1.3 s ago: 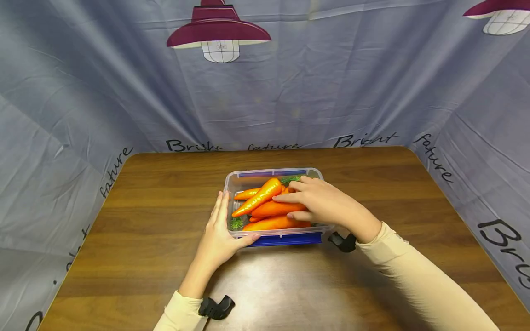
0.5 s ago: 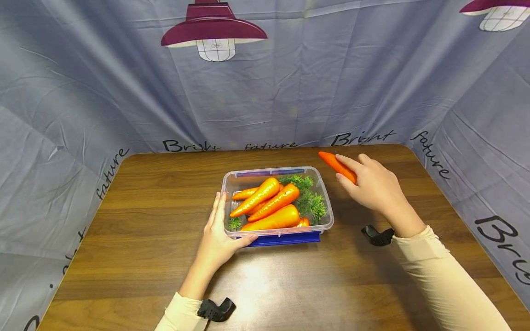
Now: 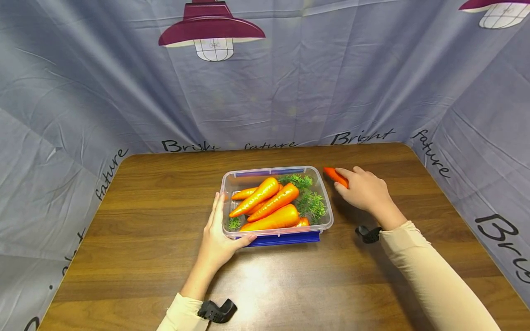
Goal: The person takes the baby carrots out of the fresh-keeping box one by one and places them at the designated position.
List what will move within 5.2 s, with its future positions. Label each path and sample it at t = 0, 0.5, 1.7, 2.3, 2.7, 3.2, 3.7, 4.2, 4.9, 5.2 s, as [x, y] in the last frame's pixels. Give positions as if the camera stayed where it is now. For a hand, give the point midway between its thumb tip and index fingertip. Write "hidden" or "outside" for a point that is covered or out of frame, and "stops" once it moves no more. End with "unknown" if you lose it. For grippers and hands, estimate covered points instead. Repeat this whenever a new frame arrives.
orange carrot with green top: [340, 179] [333, 179] [323, 178] stops
orange carrot with green top: [257, 197] [257, 197] [257, 197] [257, 197] [257, 197] [255, 199] [255, 199] [258, 199] [294, 166] [319, 160]
right hand: [341, 176] [337, 176] [332, 164] [290, 162] [261, 189] [257, 199] [259, 198] [263, 199] [300, 167] [321, 159]

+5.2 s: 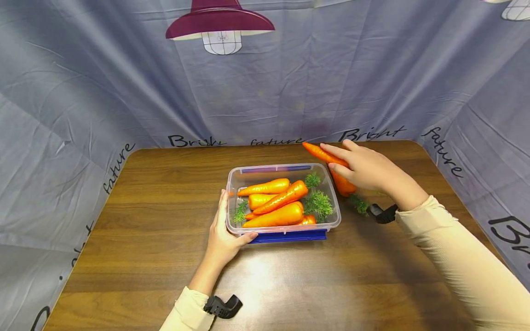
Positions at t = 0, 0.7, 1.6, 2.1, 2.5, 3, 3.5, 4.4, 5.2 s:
orange carrot with green top: [328, 157] [362, 171] [359, 174] stops
orange carrot with green top: [283, 198] [283, 198] [283, 198] [283, 198] [283, 198] [283, 198] [281, 199] [278, 188] [337, 160]
right hand: [330, 156] [360, 166] [359, 172] [358, 168] [350, 151] [300, 178] [291, 193] [289, 189] [340, 160]

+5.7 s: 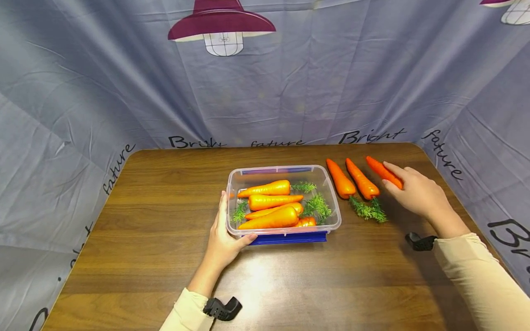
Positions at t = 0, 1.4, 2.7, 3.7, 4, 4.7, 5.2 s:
orange carrot with green top: [272, 220] [272, 220] [272, 220] [268, 221] [270, 220] [289, 197] [344, 170]
right hand: [388, 171] [389, 177] [292, 203] [271, 222] [274, 221] [292, 200] [344, 171]

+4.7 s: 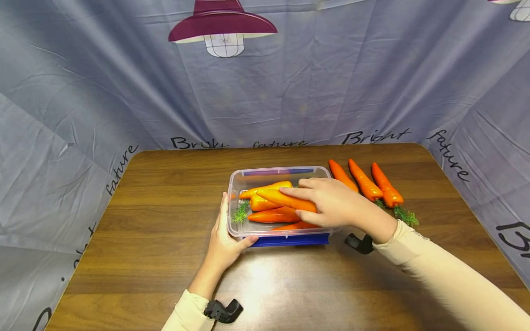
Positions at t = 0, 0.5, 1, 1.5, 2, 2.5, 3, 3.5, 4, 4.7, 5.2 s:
orange carrot with green top: [387, 185] [387, 185] [387, 185] [387, 185] [393, 183] [399, 184] stops
orange carrot with green top: [289, 200] [345, 172] [356, 177] [355, 181] [352, 178] [351, 178] [359, 183] stops
right hand: [293, 202] [347, 172] [358, 171] [358, 176] [355, 179] [357, 179] [338, 163] [290, 201] [282, 217] [285, 217] [287, 219]

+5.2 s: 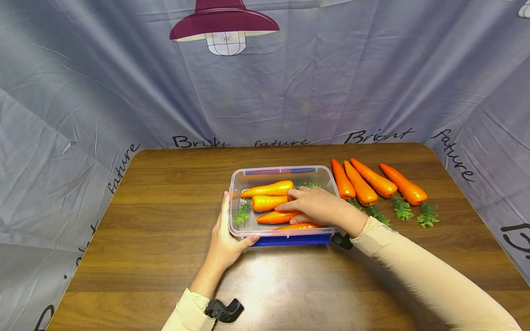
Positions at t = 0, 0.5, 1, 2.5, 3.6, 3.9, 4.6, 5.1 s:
orange carrot with green top: [282, 217] [288, 213] [293, 196] [364, 232] [360, 227] [360, 228] [365, 244] [365, 244]
right hand: [288, 218] [291, 214] [293, 197] [363, 222] [359, 220] [358, 221] [342, 180] [288, 187]

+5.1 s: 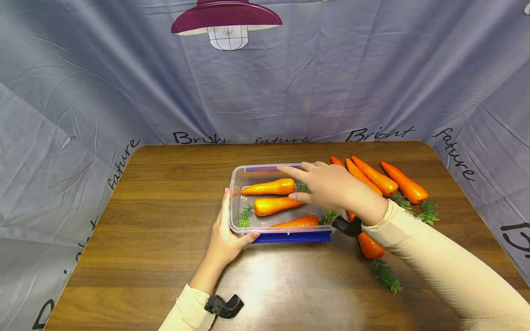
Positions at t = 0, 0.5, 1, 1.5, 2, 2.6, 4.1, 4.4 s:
orange carrot with green top: [277, 205] [277, 205] [272, 206] [271, 208] [273, 197] [289, 187] [387, 221] [385, 225]
right hand: [289, 184] [272, 198] [271, 208] [271, 209] [271, 199] [284, 186] [385, 206] [383, 211]

